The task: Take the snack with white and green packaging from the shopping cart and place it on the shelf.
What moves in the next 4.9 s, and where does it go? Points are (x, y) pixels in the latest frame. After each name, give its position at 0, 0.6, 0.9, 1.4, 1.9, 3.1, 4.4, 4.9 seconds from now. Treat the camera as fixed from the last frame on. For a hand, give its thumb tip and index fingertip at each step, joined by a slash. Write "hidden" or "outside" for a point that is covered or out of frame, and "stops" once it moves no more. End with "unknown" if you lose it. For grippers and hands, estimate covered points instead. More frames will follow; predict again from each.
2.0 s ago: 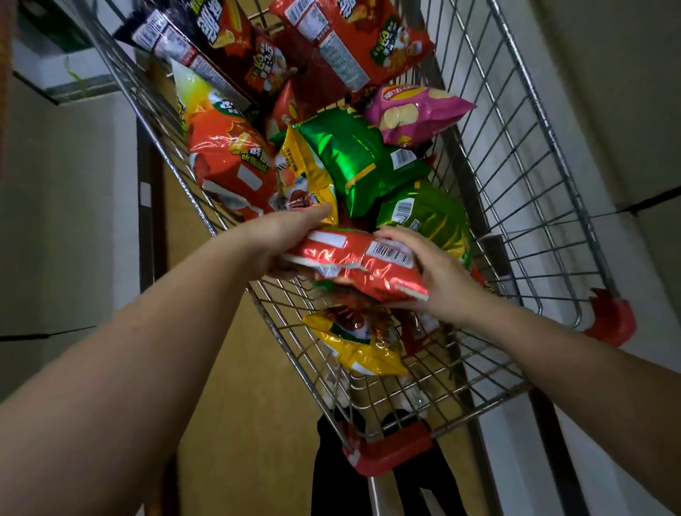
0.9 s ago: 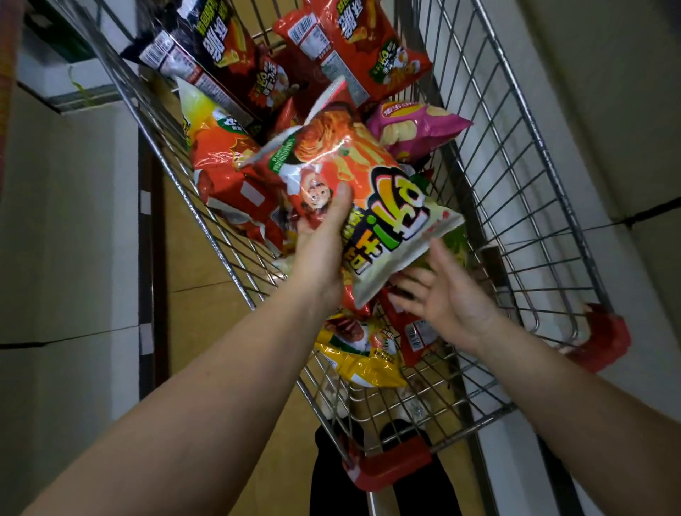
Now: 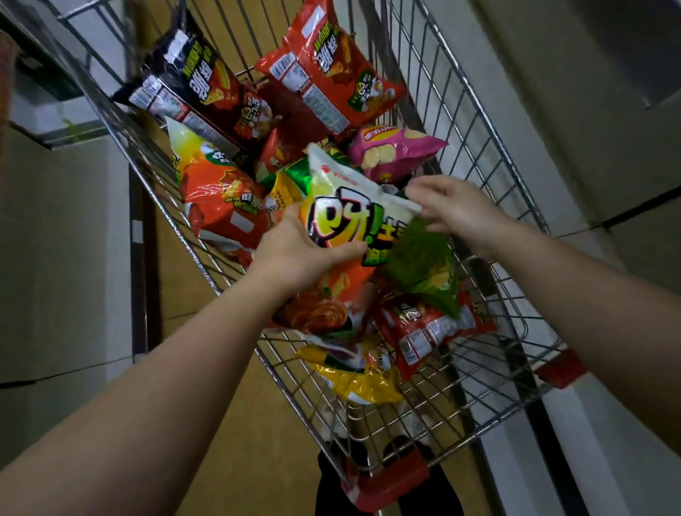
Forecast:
orange and white kimchi-flavor snack bag: (338, 247) (320, 254) (323, 252) (325, 252) (322, 251) (274, 192) (296, 184) (299, 174)
lime green cucumber chip bag: (426, 266) (412, 237) (415, 247) (432, 260) (418, 268) (430, 134) (376, 200) (393, 195)
left hand: (371, 242)/(318, 206) (338, 235)/(285, 220) (342, 241)/(287, 218) (344, 243)/(288, 217) (342, 244)/(285, 219) (302, 194)/(210, 177) (316, 176)/(246, 164) (324, 174)/(250, 146)
right hand: (399, 194)/(402, 185) (381, 262)/(415, 209) (406, 259)/(423, 218) (443, 238)/(459, 238) (411, 221)/(463, 213) (424, 161)/(438, 148) (359, 213)/(360, 184) (369, 215)/(381, 181)

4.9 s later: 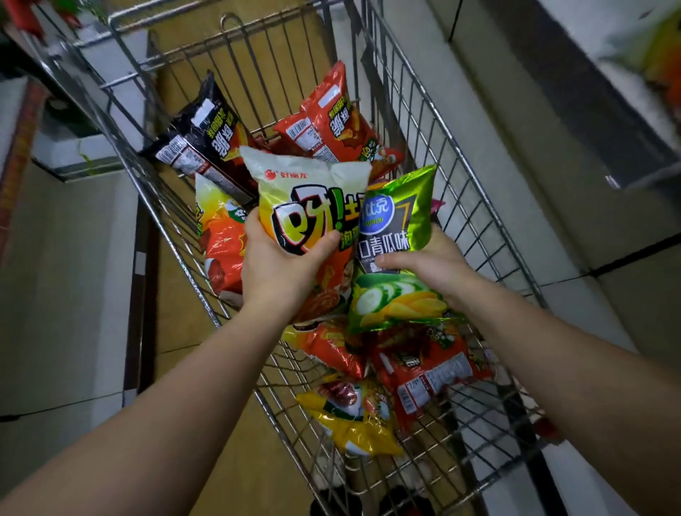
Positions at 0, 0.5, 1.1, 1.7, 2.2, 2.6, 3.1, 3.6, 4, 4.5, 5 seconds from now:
orange and white kimchi-flavor snack bag: (309, 229) (212, 65) hidden hidden hidden hidden hidden hidden hidden hidden hidden
lime green cucumber chip bag: (396, 253) (410, 123) hidden hidden hidden hidden hidden hidden hidden hidden hidden
left hand: (332, 230)/(265, 201) (254, 23)/outside unknown
right hand: (372, 266)/(384, 234) (381, 134)/(419, 61) unknown

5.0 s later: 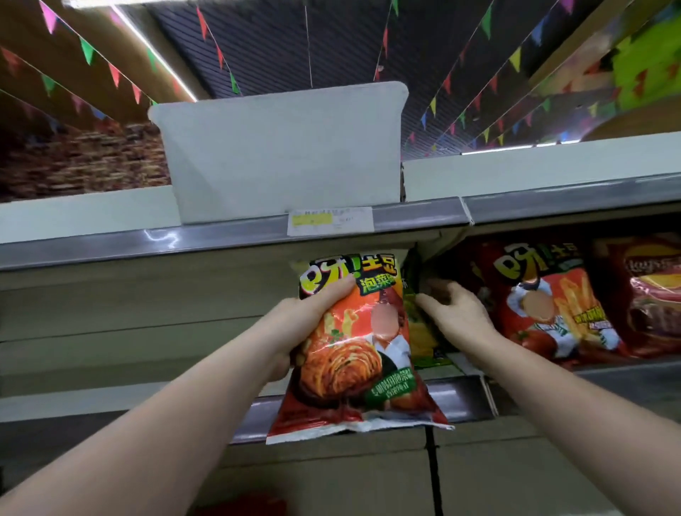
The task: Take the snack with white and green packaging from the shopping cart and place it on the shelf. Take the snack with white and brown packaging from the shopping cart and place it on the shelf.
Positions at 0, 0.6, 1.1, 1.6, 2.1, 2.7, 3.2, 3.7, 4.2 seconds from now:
orange and white kimchi-flavor snack bag: (354, 343) (393, 316) (388, 315) (388, 314) (383, 304) (383, 304) hidden hidden hidden
lime green cucumber chip bag: (422, 325) (336, 289) (336, 289) (336, 289) (336, 289) (336, 289) hidden hidden hidden
left hand: (361, 281)/(353, 314) (391, 279)/(366, 295) (394, 317)/(358, 301) (394, 313)/(353, 298) (320, 311)/(318, 305) (4, 427)/(21, 430) outside unknown
right hand: (416, 292)/(424, 285) (409, 302)/(422, 281) (406, 305)/(421, 283) (409, 301)/(431, 279) (375, 318)/(358, 298) (111, 430)/(95, 414) outside unknown

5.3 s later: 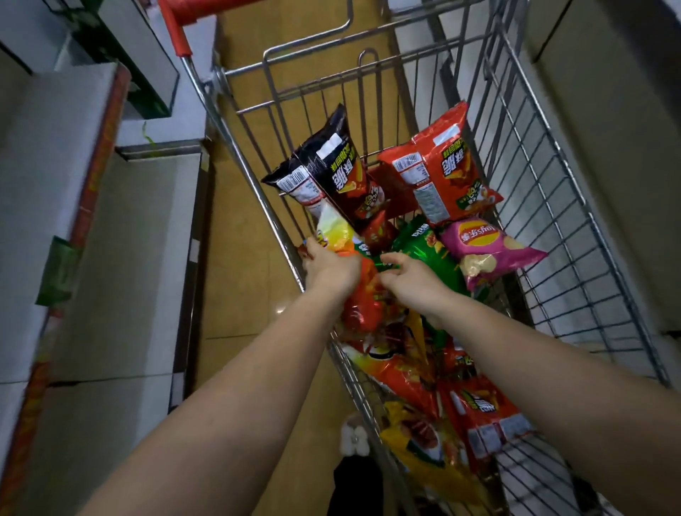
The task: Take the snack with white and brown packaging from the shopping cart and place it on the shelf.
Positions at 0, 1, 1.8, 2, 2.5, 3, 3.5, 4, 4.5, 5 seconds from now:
orange and white kimchi-flavor snack bag: (356, 277) (412, 287) (380, 285) (380, 294) (380, 302) (389, 313) (385, 268) (386, 265) (402, 203) hidden
dark brown snack bag: (330, 176) (330, 176) (324, 181) (345, 194) (450, 210) (461, 277) (464, 274) (464, 274) (532, 204) hidden
left hand: (354, 251)/(310, 236) (424, 268)/(387, 264) (385, 263)/(348, 269) (385, 269)/(344, 269) (397, 285)/(353, 279) (401, 300)/(351, 286) (403, 258)/(351, 243) (410, 253)/(352, 233) (440, 184)/(337, 147) unknown
right hand: (375, 273)/(377, 255) (427, 280)/(410, 282) (320, 130)/(330, 136) (355, 157)/(353, 158) (496, 217)/(498, 205) (508, 333)/(509, 322) (480, 269)/(476, 277) (464, 247)/(471, 264) (547, 169)/(535, 187) unknown

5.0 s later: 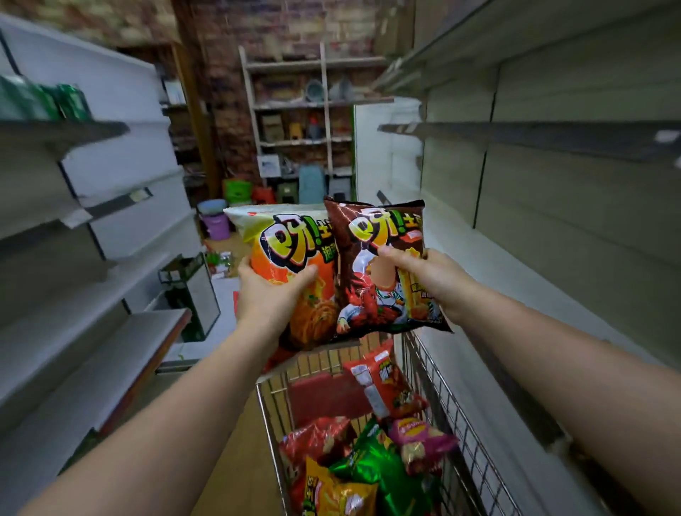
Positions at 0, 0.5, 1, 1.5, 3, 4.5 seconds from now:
orange and white kimchi-flavor snack bag: (293, 279) (285, 150) (391, 35) hidden hidden hidden
dark brown snack bag: (383, 268) (385, 126) outside hidden hidden hidden
left hand: (315, 261)/(256, 251) (312, 127)/(263, 114) outside/(419, 10) unknown
right hand: (373, 248)/(380, 256) (392, 106)/(408, 126) outside unknown

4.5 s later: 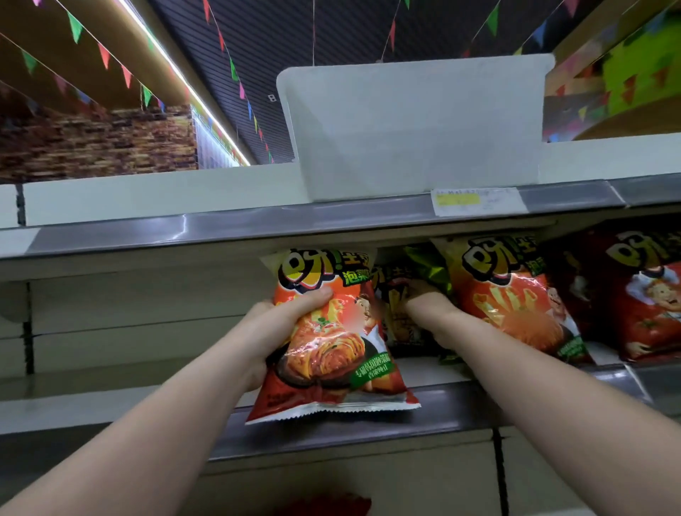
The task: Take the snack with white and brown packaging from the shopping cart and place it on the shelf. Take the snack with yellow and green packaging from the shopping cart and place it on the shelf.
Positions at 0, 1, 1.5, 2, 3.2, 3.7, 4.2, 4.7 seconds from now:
orange and white kimchi-flavor snack bag: (330, 332) (386, 311) (384, 310) (387, 306) hidden hidden hidden hidden
left hand: (338, 296)/(326, 315) (387, 285)/(349, 276) (380, 297)/(351, 284) (275, 312)/(276, 313) unknown
right hand: (401, 303)/(399, 301) (411, 310)/(423, 275) (409, 307)/(424, 278) (320, 316)/(309, 299) unknown

